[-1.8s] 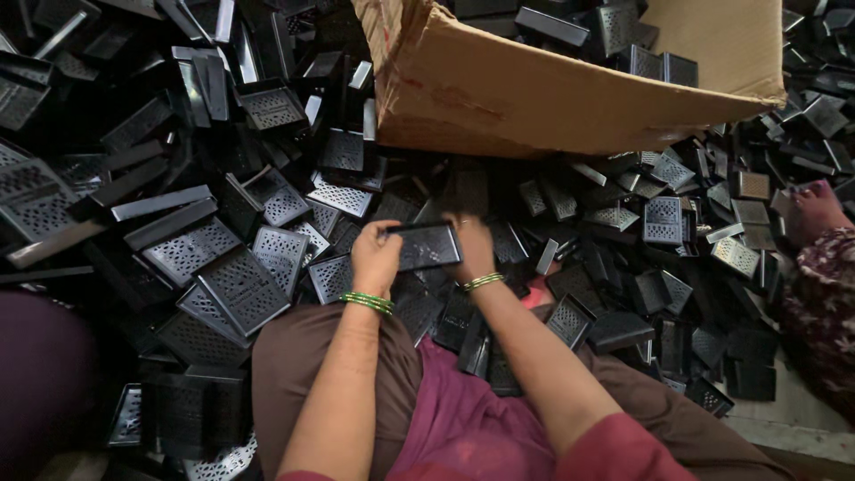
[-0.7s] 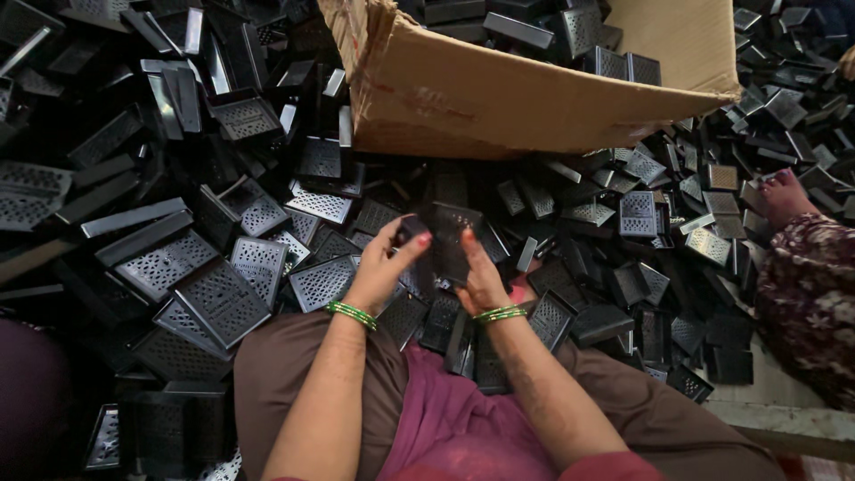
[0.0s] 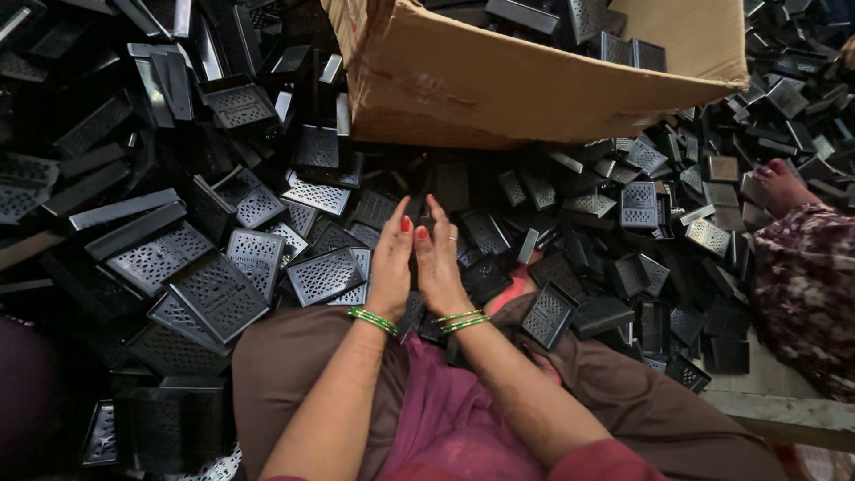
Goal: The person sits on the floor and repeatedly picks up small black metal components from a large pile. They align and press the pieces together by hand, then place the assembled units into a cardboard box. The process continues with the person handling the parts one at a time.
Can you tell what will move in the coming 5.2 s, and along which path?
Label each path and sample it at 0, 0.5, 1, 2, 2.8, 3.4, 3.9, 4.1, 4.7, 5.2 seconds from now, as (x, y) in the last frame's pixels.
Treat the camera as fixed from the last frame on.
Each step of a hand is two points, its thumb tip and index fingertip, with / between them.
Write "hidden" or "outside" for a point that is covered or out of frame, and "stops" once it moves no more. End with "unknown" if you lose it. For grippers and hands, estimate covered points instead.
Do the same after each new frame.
black perforated tray piece: (413, 220) (412, 219) (412, 229) (400, 222) (433, 243) (598, 97) outside outside hidden hidden
black perforated cover piece: (419, 220) (419, 219) (420, 226) (406, 222) (433, 243) (598, 97) outside outside hidden hidden
black perforated tray piece: hidden hidden hidden hidden hidden (443, 315) (451, 305) (467, 295) (412, 231) (375, 217)
left hand: (404, 226)/(411, 204) (408, 232)/(405, 201) (393, 220)/(417, 211) (388, 231)/(391, 193) (416, 227)/(412, 229) (422, 286)/(400, 266) (467, 326)/(452, 316) (466, 299)/(450, 294) (395, 221)/(429, 213) (348, 192)/(374, 184)
right hand: (420, 233)/(434, 198) (424, 235)/(432, 200) (421, 228)/(440, 200) (410, 253)/(416, 211) (456, 218)/(452, 224) (654, 64)/(637, 71) outside (574, 1)/outside (475, 209)/(488, 193) (450, 231)/(458, 225)

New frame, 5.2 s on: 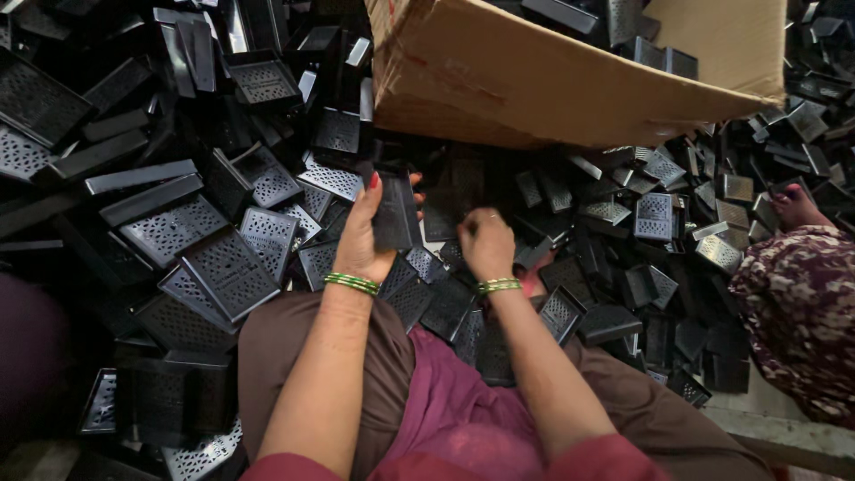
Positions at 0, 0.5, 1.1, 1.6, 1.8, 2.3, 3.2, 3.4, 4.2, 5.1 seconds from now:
black perforated tray piece: (394, 207) (393, 218) (397, 211) (385, 193) (410, 202) (417, 206) (427, 219) (433, 231) hidden hidden
black perforated cover piece: hidden hidden hidden (460, 186) (428, 205) (424, 207) (429, 220) (433, 231) hidden hidden
shiny perforated tray piece: (325, 265) (325, 265) (325, 265) (325, 265) (325, 265) (325, 265) (325, 265) (325, 265) (328, 256) (358, 224)
left hand: (370, 180)/(395, 174) (375, 183)/(382, 180) (393, 183)/(392, 182) (400, 186)/(384, 169) (416, 196)/(402, 175) (403, 195)/(406, 172) (416, 200)/(413, 190) (421, 203)/(424, 201) (371, 227)/(359, 217) (375, 202)/(355, 177)
right hand: (462, 228)/(472, 222) (442, 200)/(468, 186) (407, 212)/(428, 192) (452, 195)/(456, 188) (424, 219)/(434, 203) (412, 225)/(432, 189) (451, 204)/(452, 188) (457, 202)/(457, 200) (467, 175)/(500, 155) (425, 200)/(452, 181)

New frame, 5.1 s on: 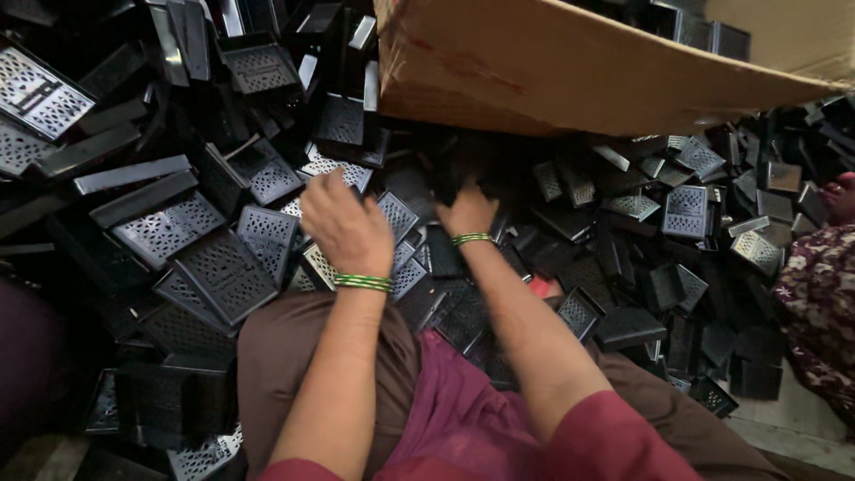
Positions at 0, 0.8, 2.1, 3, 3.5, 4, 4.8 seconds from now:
black perforated tray piece: hidden (480, 249) (436, 234) (434, 213) (455, 230) (526, 168) (692, 27)
black perforated cover piece: hidden (543, 209) (445, 230) (440, 210) (455, 230) (526, 168) (692, 27)
black perforated tray piece: (341, 120) (341, 120) (341, 120) (341, 120) (341, 120) (341, 120) (411, 268)
left hand: (379, 206)/(357, 181) (461, 250)/(461, 247) (416, 205)/(434, 191) (435, 208)/(437, 187) (435, 196)/(437, 201) (379, 169)/(345, 127) (386, 204)/(405, 214)
right hand: (435, 197)/(465, 176) (552, 217)/(547, 201) (448, 215)/(454, 181) (455, 225)/(452, 181) (481, 200)/(478, 206) outside (437, 218)/(459, 193)

